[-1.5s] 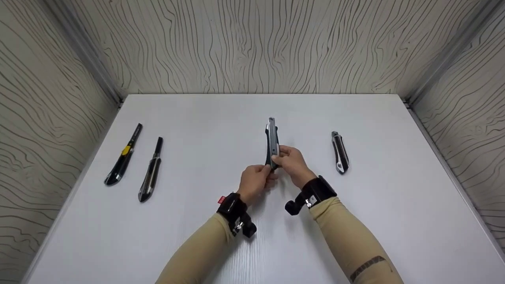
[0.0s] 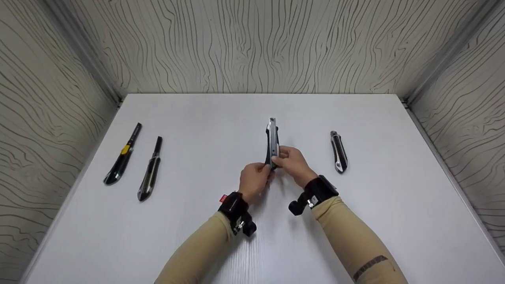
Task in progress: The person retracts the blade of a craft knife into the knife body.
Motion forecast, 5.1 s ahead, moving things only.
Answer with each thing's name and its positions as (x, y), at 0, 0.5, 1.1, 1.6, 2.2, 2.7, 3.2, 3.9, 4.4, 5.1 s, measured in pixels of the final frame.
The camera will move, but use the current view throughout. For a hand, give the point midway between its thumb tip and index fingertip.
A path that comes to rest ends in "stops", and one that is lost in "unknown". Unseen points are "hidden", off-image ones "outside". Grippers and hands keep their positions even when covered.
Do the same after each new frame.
silver and black craft knife with green slider: (273, 144) (281, 145) (301, 148) (314, 148) (319, 150) stops
left hand: (277, 176) (286, 178) (305, 181) (317, 181) (319, 176) (302, 171) (298, 170) (294, 170) (283, 166) (219, 165)
right hand: (279, 161) (288, 162) (309, 165) (320, 166) (325, 165) (326, 163) (326, 164) (329, 167) (318, 161) (271, 163)

